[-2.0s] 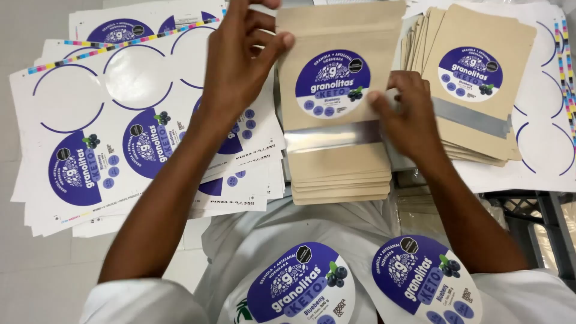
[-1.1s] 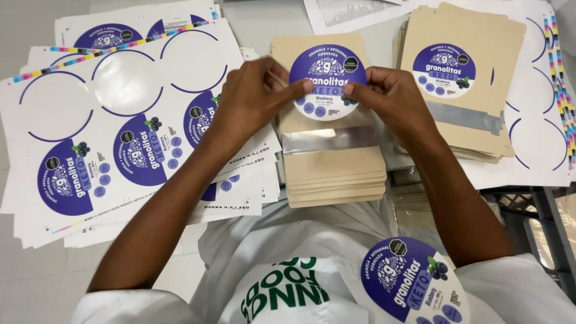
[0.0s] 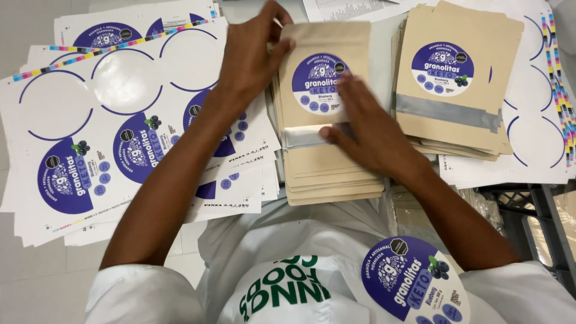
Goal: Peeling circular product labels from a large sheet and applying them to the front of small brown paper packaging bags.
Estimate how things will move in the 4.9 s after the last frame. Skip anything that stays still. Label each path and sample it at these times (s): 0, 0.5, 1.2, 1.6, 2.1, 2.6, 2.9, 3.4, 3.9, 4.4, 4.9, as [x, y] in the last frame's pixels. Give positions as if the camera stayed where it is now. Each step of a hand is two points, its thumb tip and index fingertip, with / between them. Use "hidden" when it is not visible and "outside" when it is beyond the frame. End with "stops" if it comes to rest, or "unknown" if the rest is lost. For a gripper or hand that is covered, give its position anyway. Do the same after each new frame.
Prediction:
brown paper bag: [326, 101] [469, 68] [465, 75] [465, 75] [465, 75] hidden hidden hidden hidden hidden hidden
brown paper bag: hidden [326, 105] [326, 105] [326, 105] [326, 105] [439, 66] [465, 77] stops
round purple label: [321, 85] [465, 52] [460, 59] [460, 59] [460, 59] hidden hidden hidden hidden hidden hidden
round purple label: [414, 283] [415, 284] [335, 82] [324, 91] [323, 91] [436, 44] [466, 68] stops
round purple label: [214, 121] [214, 121] [214, 121] [214, 121] [214, 121] [214, 121] [207, 121] [276, 92] [288, 81] [413, 278] [413, 278]
round purple label: [148, 148] [148, 148] [148, 148] [148, 148] [148, 148] [148, 148] [148, 146] [191, 120] [242, 122] [284, 104] [291, 110]
round purple label: [76, 176] [76, 176] [76, 176] [76, 176] [76, 176] [76, 176] [59, 176] [131, 151] [178, 129] [218, 128] [231, 135]
white label sheet: [139, 121] [139, 121] [139, 121] [139, 121] [139, 121] [139, 121] [131, 116] [197, 87] [251, 81] [282, 77] [297, 85]
left hand: [295, 42]/[288, 28] [417, 263]/[410, 250] [309, 84]/[295, 92] [297, 93]/[288, 95] [288, 59]/[280, 39] [231, 50]/outside [198, 34]/[178, 8] [318, 83]/[287, 44] [253, 72]/[260, 77] [328, 151]/[314, 115] [300, 116]/[306, 113]
right hand: [320, 129]/[341, 78] [496, 84]/[504, 77] [350, 85]/[356, 91] [341, 94]/[353, 95] [307, 155]/[293, 114] [464, 77]/[480, 65] [466, 67]/[497, 42] [320, 97]/[315, 96] [357, 115]/[345, 107] [431, 76]/[405, 72] [324, 125]/[318, 113]

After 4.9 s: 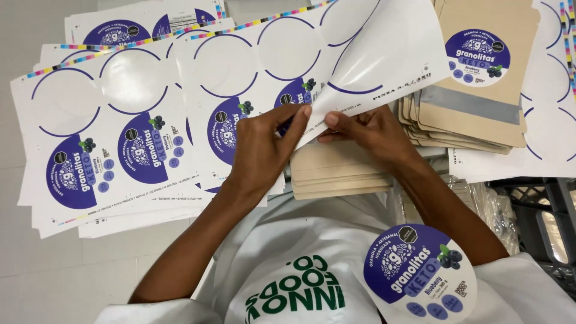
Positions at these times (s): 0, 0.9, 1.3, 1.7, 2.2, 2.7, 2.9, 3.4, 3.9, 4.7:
brown paper bag: [335, 158] [335, 158] [335, 158] [335, 158] [335, 158] [335, 158] [335, 158] [335, 158] [332, 79] [468, 63]
round purple label: [295, 104] [293, 283] [293, 283] [293, 283] [293, 283] [293, 283] [293, 283] [293, 283] [293, 283] [313, 134]
round purple label: [236, 131] [261, 119] [262, 75] [129, 7] [327, 66] [333, 71] [332, 76] [326, 84] [335, 69] [461, 49]
white label sheet: [301, 79] [310, 71] [381, 31] outside hidden hidden hidden hidden hidden hidden
left hand: [305, 111]/[311, 108] [291, 141]/[276, 115] [250, 54]/[257, 51] outside/[115, 24] [306, 128]/[279, 28] [304, 77]/[294, 83] [303, 79]/[293, 87] [293, 59]/[276, 42] [277, 36]/[260, 5] [316, 91]/[322, 85]
right hand: [329, 120]/[324, 107] [302, 132]/[301, 142] [326, 91]/[320, 86] outside [338, 64]/[335, 59] [347, 85]/[351, 64] [348, 90]/[355, 69] [305, 101]/[306, 58] [380, 96]/[388, 105] [325, 135]/[329, 123]

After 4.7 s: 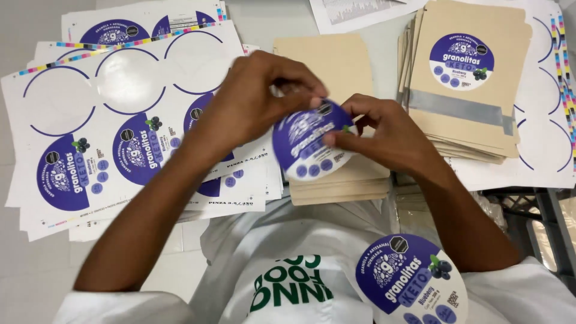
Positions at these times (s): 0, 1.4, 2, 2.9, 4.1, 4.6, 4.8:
brown paper bag: [328, 104] [330, 106] [483, 68] [483, 68] [483, 68] hidden hidden
brown paper bag: hidden hidden [328, 103] [328, 103] [411, 60] [487, 84] [487, 84]
round purple label: [411, 281] [411, 281] [427, 269] [328, 89] [409, 44] [488, 73] [488, 73]
round purple label: [315, 140] [327, 98] [478, 58] [478, 58] [478, 58] hidden hidden
round purple label: [209, 124] [209, 124] [209, 124] [209, 124] [209, 124] [245, 138] [256, 142]
round purple label: [144, 148] [144, 148] [144, 148] [144, 148] [144, 148] [179, 169] [190, 175]
round purple label: [73, 172] [73, 172] [73, 172] [73, 172] [73, 172] [97, 180] [105, 183]
white label sheet: [137, 119] [137, 119] [137, 119] [137, 119] [137, 119] [167, 131] [183, 138]
left hand: [319, 97]/[325, 92] [297, 53]/[288, 37] [409, 234]/[409, 226] [304, 91]/[291, 99] [256, 34]/outside unknown
right hand: [326, 141]/[329, 129] [329, 168]/[320, 125] [517, 83]/[538, 75] [342, 96]/[351, 98] [452, 79]/[457, 73] [358, 102]/[359, 79] [296, 149]/[287, 134]

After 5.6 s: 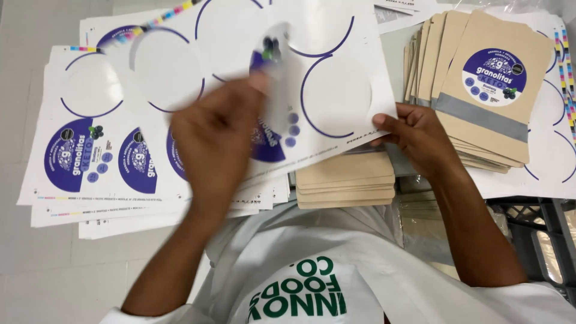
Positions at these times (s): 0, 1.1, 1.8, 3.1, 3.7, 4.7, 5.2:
brown paper bag: [346, 167] [346, 167] [346, 167] [346, 167] [346, 167] [346, 167] [362, 96]
round purple label: [272, 81] [421, 283] stops
round purple label: [265, 128] [247, 63] [294, 292] stops
round purple label: [184, 148] [246, 136] [267, 120] [267, 39] [343, 84] [337, 101] [365, 84]
white label sheet: [256, 90] [311, 55] [317, 68] [344, 14] hidden hidden hidden
left hand: [265, 107]/[279, 104] [211, 72]/[218, 75] [295, 148]/[282, 123] [242, 63]/[232, 33] [321, 88]/[305, 99] [304, 75]/[291, 60] [308, 85]/[289, 46]
right hand: [373, 119]/[378, 122] [361, 125]/[354, 123] [306, 138]/[304, 138] outside/[324, 7] [363, 85]/[367, 91] [310, 144]/[305, 102] [414, 106]/[423, 109]

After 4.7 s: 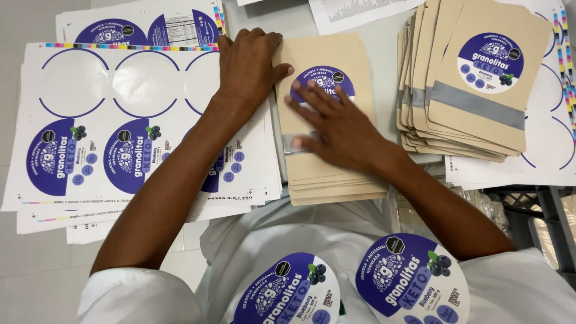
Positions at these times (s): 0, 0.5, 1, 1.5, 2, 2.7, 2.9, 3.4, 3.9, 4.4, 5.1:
brown paper bag: [328, 106] [348, 87] [481, 71] [481, 71] [481, 71] [481, 71] [481, 71] hidden hidden hidden hidden
brown paper bag: hidden hidden [327, 109] [327, 109] [327, 109] [332, 103] [349, 84] [478, 71] stops
round purple label: [412, 280] [412, 280] [412, 280] [412, 280] [412, 280] [412, 280] [412, 280] [417, 250] [332, 99] [324, 92] [322, 98]
round purple label: [287, 293] [287, 293] [264, 181] [330, 89] [324, 98] [326, 94] [348, 74] [474, 58] stops
round purple label: [322, 94] [351, 75] [475, 58] [475, 58] [475, 58] [475, 58] [475, 58] hidden hidden hidden hidden
left hand: [290, 68]/[275, 52] [287, 79]/[266, 38] [271, 146]/[277, 140] [311, 93]/[291, 97] [298, 102]/[283, 100] [291, 48]/[284, 32] [285, 28]/[267, 2] [389, 209]/[392, 204] [322, 103]/[293, 66] [301, 92]/[287, 103] [296, 69]/[282, 49]
right hand: [296, 139]/[290, 96] [402, 95]/[411, 98] [438, 75]/[434, 75] [344, 102]/[352, 108] [340, 110]/[356, 108] [345, 144]/[355, 104] [396, 102]/[403, 103] [515, 70]/[523, 62] [349, 99]/[351, 105] [338, 105]/[351, 108] [289, 148]/[288, 98]

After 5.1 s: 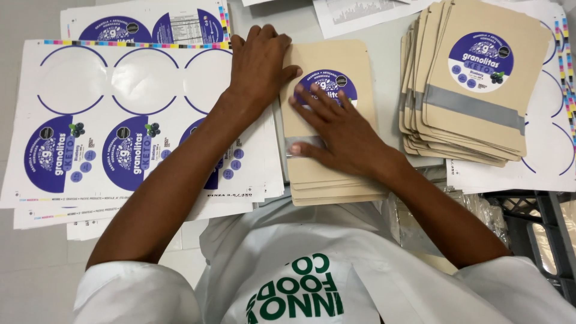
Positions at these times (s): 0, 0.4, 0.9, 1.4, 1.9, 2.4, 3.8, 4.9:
brown paper bag: [333, 112] [337, 97] [494, 80] [489, 80] stops
round purple label: [325, 99] [334, 89] [496, 67] stops
round purple label: [212, 153] [212, 153] [205, 141] [280, 98] [316, 101] [417, 280] stops
round purple label: [136, 153] [136, 153] [140, 148] [210, 121] [248, 121] [270, 117] [271, 180] [285, 294]
round purple label: [60, 153] [60, 153] [50, 160] [134, 133] [181, 129] [201, 134] [249, 146] [193, 44]
white label sheet: [141, 120] [141, 120] [129, 117] [209, 88] [253, 95] [261, 90] [288, 71] [332, 30]
left hand: [297, 70]/[284, 50] [295, 40]/[288, 19] [221, 66]/[204, 35] [298, 46]/[271, 0] [298, 96]/[301, 109] [368, 316]/[412, 262] [233, 219]/[252, 206] [136, 26]/[144, 64]
right hand: [291, 149]/[290, 98] [367, 120]/[381, 105] [525, 74]/[552, 61] [316, 131]/[312, 125] [347, 127]/[339, 123] [379, 111]/[374, 111] [355, 113]/[349, 109] [338, 56]/[343, 53]

